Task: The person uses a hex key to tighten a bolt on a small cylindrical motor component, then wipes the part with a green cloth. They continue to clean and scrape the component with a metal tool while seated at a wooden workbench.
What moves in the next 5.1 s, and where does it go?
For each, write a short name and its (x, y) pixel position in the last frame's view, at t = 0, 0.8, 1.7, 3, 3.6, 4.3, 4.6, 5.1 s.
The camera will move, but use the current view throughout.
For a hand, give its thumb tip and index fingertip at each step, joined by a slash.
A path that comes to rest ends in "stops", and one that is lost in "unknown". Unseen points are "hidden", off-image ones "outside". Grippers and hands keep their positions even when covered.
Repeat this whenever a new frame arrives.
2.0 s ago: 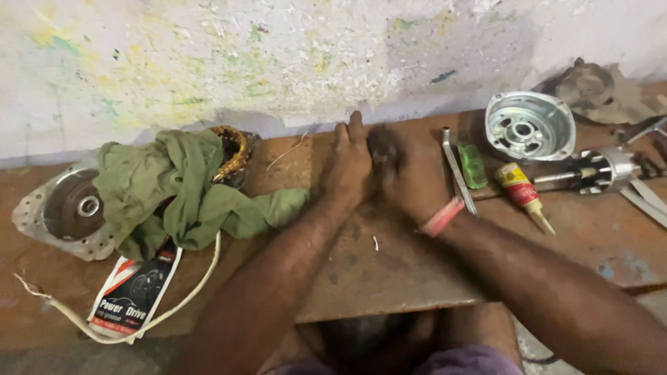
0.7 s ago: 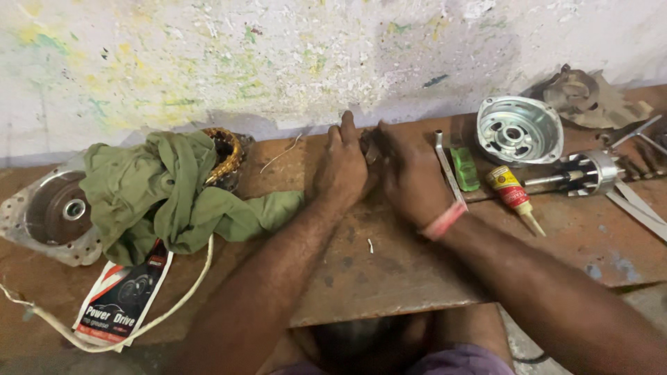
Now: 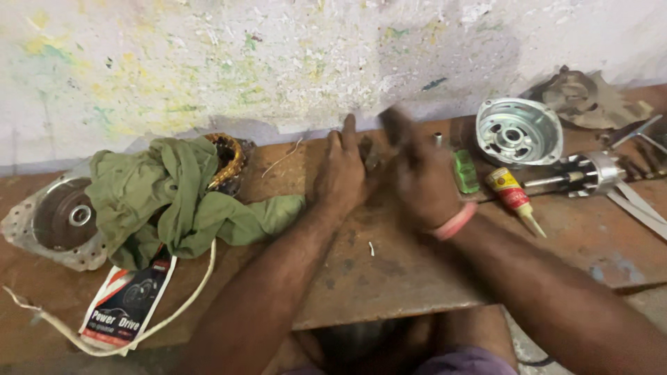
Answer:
flat metal file: (398, 129) (388, 143) (381, 142) (382, 139) (380, 134) (379, 133) (379, 133) (381, 156)
left hand: (377, 171)/(348, 117) (372, 154)/(366, 110) (368, 173)/(354, 127) (369, 166)/(354, 132) (371, 166)/(350, 134) (372, 159)/(349, 134) (367, 163)/(347, 135) (357, 147)/(350, 128)
right hand: (402, 149)/(400, 111) (392, 154)/(390, 124) (384, 148)/(379, 123) (383, 149)/(383, 120) (387, 154)/(384, 123) stops

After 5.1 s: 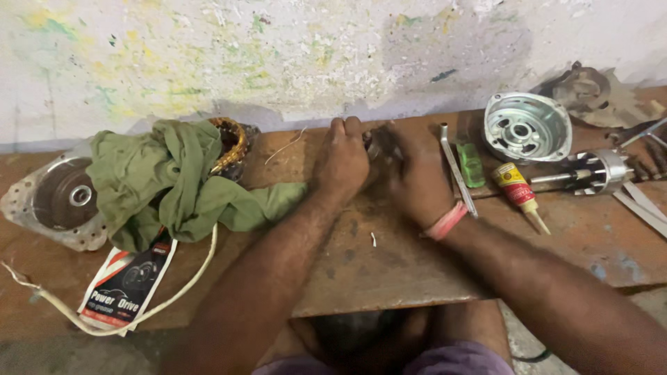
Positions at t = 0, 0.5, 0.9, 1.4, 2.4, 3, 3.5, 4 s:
flat metal file: (386, 149) (388, 125) (381, 123) (384, 146) (386, 148) (385, 140) (442, 93) (403, 121)
left hand: (361, 140)/(355, 121) (365, 156)/(355, 130) (367, 141)/(351, 125) (369, 153)/(355, 127) (362, 139)/(354, 123) (365, 146)/(353, 124) (383, 151)/(369, 110) (385, 162)/(371, 100)
right hand: (391, 149)/(386, 115) (390, 145)/(387, 114) (389, 148)/(384, 116) (385, 147)/(383, 117) (388, 145)/(386, 111) (387, 145)/(386, 113) (431, 126)/(435, 101) (376, 171)/(395, 126)

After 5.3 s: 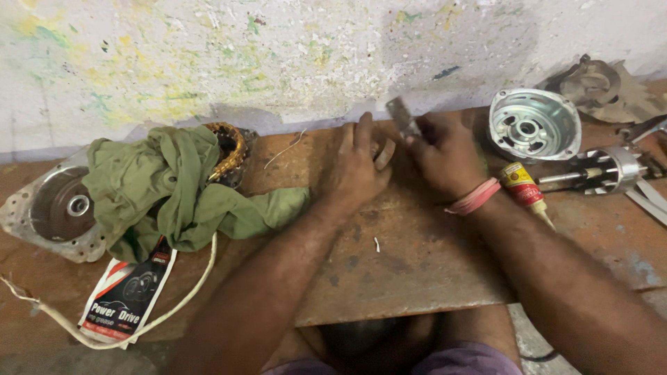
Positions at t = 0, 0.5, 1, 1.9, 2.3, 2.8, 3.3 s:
flat metal file: (404, 121) (394, 128) (402, 133) (393, 128) (388, 131) (383, 147) (395, 127)
left hand: (384, 167)/(366, 113) (377, 169)/(360, 116) (382, 171)/(367, 134) (384, 166)/(362, 112) (385, 157)/(357, 110) (372, 153)/(357, 113) (387, 153)/(353, 108)
right hand: (411, 134)/(414, 121) (403, 138)/(397, 108) (404, 140)/(397, 116) (400, 145)/(395, 117) (395, 148)/(388, 116) (395, 153)/(378, 123) (397, 139)/(391, 109)

